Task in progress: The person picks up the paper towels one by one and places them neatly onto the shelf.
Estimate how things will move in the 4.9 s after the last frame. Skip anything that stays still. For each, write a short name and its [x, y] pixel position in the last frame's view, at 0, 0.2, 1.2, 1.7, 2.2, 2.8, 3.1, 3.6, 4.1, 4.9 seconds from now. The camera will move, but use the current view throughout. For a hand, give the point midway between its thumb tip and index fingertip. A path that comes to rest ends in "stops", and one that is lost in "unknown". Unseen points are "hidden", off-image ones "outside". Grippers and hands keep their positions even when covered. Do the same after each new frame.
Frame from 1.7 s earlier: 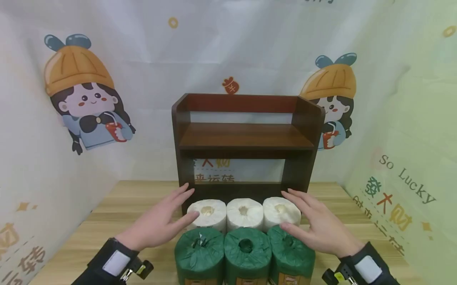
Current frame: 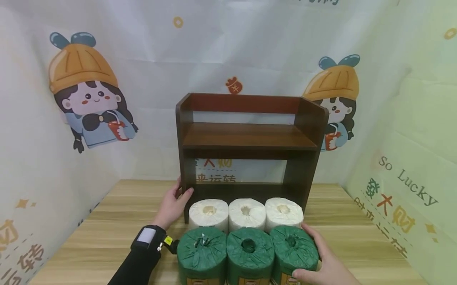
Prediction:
green-wrapped paper roll: [293, 256] [294, 257] [296, 259] [300, 252] [302, 228] [302, 168] [297, 148] [298, 136] [297, 130] [294, 121]
right hand: [286, 235] [286, 239] [287, 241] [292, 235] [295, 212] [296, 158] [291, 139] [293, 128] [294, 122] [290, 127]

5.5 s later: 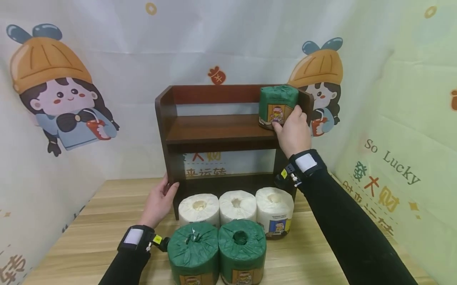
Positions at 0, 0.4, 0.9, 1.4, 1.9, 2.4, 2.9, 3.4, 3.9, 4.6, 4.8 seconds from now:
right hand: [276, 116] [274, 117] [276, 118] [276, 126] [263, 160] [252, 197] [245, 226] [241, 239] stops

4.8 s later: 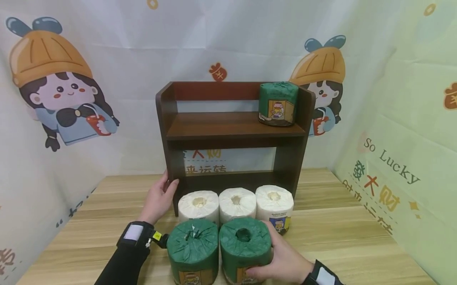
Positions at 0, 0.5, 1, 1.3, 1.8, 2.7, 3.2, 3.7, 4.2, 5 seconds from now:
green-wrapped paper roll: [246, 252] [249, 245] [252, 220] [253, 195] [256, 158] [253, 118] [249, 116] [248, 114] [245, 108] [243, 106]
right hand: [242, 237] [246, 228] [247, 206] [249, 182] [252, 148] [251, 112] [249, 109] [248, 115] [246, 116] [245, 118]

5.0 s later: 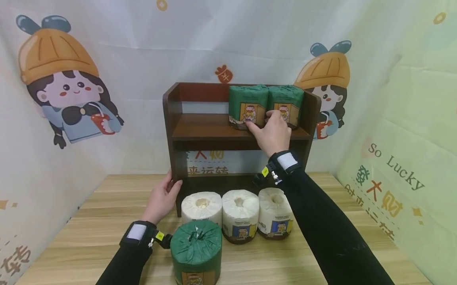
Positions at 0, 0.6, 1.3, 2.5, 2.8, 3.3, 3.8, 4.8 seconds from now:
green-wrapped paper roll: [196, 254] [196, 254] [196, 254] [197, 254] [196, 254] [198, 256] [200, 258] [208, 239]
right hand: [250, 120] [253, 126] [227, 187] [203, 240] [201, 244] [203, 245] [203, 246] [211, 225]

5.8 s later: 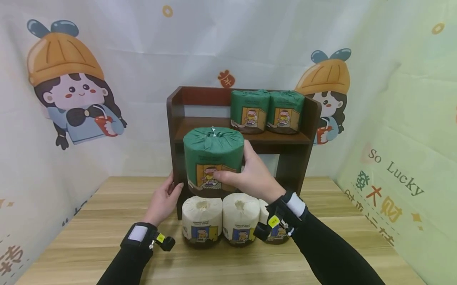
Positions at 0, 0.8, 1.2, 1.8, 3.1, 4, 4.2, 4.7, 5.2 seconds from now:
green-wrapped paper roll: [214, 162] [218, 129] [217, 124] [215, 121] [207, 111] stops
white-wrapped paper roll: [202, 222] [202, 222] [202, 222] [202, 222] [202, 222] [202, 222] [202, 222] [202, 222] [219, 217]
left hand: [179, 172] [178, 173] [179, 173] [179, 173] [179, 173] [180, 172] [177, 172] [191, 187] [203, 198]
right hand: [216, 155] [221, 127] [220, 122] [220, 119] [207, 131] [218, 139] [227, 143] [266, 147] [296, 157]

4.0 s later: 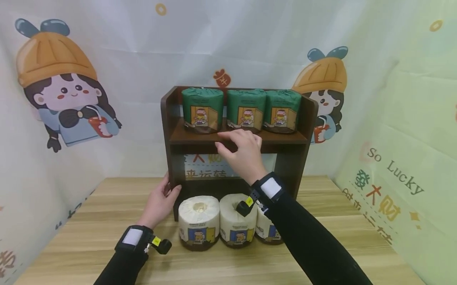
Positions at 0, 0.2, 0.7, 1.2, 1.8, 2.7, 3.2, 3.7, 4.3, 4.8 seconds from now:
white-wrapped paper roll: [199, 223] [199, 223] [199, 223] [201, 222] [198, 222] [195, 215] [201, 205] [203, 204] [202, 200] [200, 193]
left hand: [176, 173] [173, 173] [187, 189] [200, 199] [190, 207] [191, 206] [195, 198] [195, 199] [196, 205] [206, 203]
right hand: [213, 140] [223, 143] [263, 148] [293, 157] [285, 170] stops

